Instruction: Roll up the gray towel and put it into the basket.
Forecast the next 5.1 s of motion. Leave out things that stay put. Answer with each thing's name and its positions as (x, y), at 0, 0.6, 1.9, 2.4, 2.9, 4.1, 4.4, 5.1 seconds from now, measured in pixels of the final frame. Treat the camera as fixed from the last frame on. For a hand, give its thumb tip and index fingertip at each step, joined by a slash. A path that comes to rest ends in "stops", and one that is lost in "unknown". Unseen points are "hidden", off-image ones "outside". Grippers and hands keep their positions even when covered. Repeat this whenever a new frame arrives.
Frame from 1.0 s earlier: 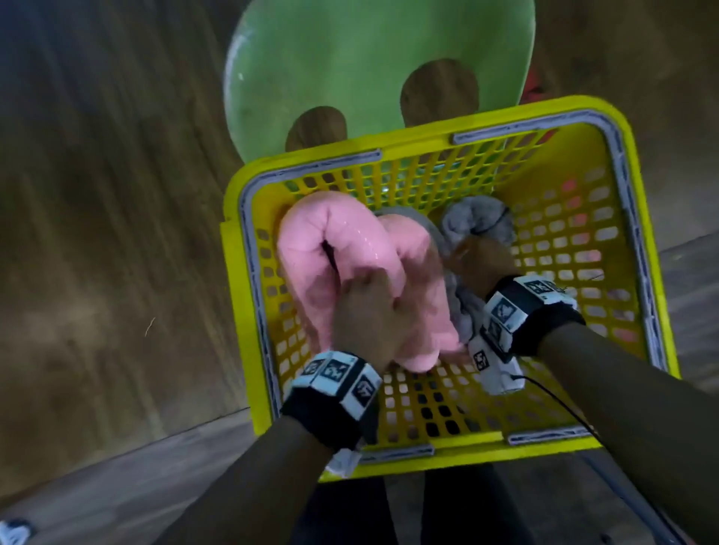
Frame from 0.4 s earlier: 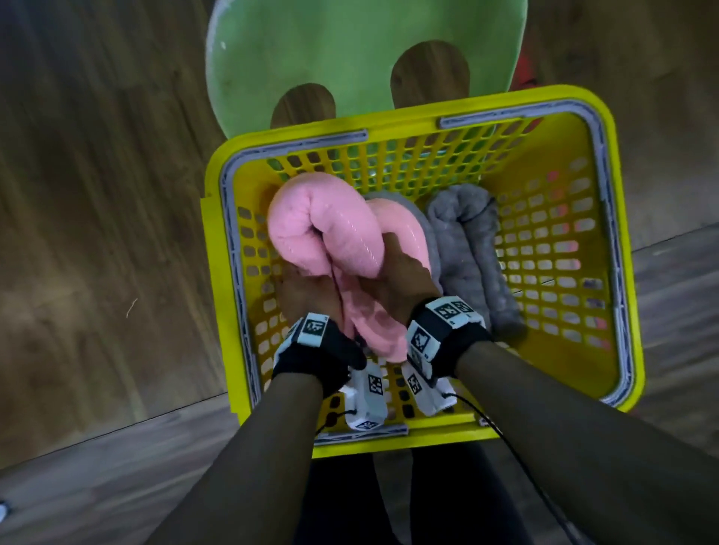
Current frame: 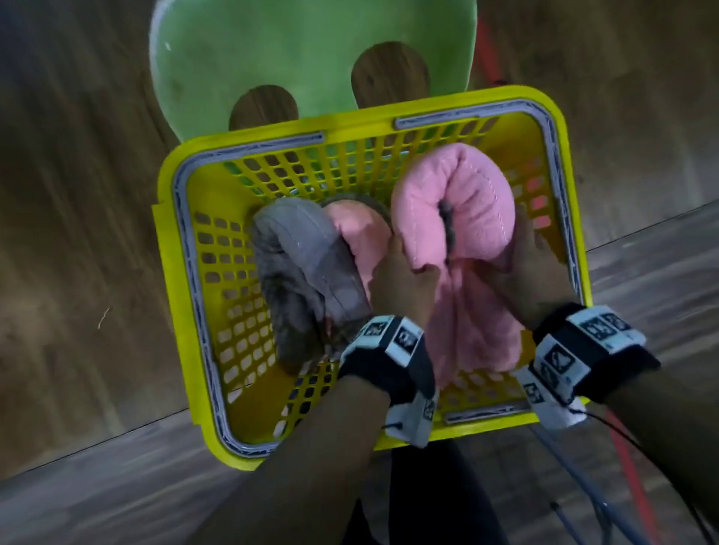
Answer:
folded pink towel: (458, 247) (403, 215) stops
folded gray towel: (306, 275) (302, 265) (463, 258) (463, 246) stops
folded pink towel: (362, 238) (362, 238) (362, 238) (336, 266) (333, 257) (327, 261) (325, 258) (325, 278)
left hand: (433, 263)/(408, 238) (289, 278)/(272, 286) (398, 268)/(398, 276) (328, 283)/(302, 281) (337, 267)/(305, 269) (298, 284)/(268, 277) (302, 284)/(264, 279) (444, 272)/(415, 258)
right hand: (468, 263)/(518, 207) (339, 286)/(348, 267) (441, 247)/(462, 219) (374, 276)/(397, 252) (348, 253)/(379, 234) (362, 250)/(380, 237) (358, 257)/(377, 240) (468, 268)/(523, 235)

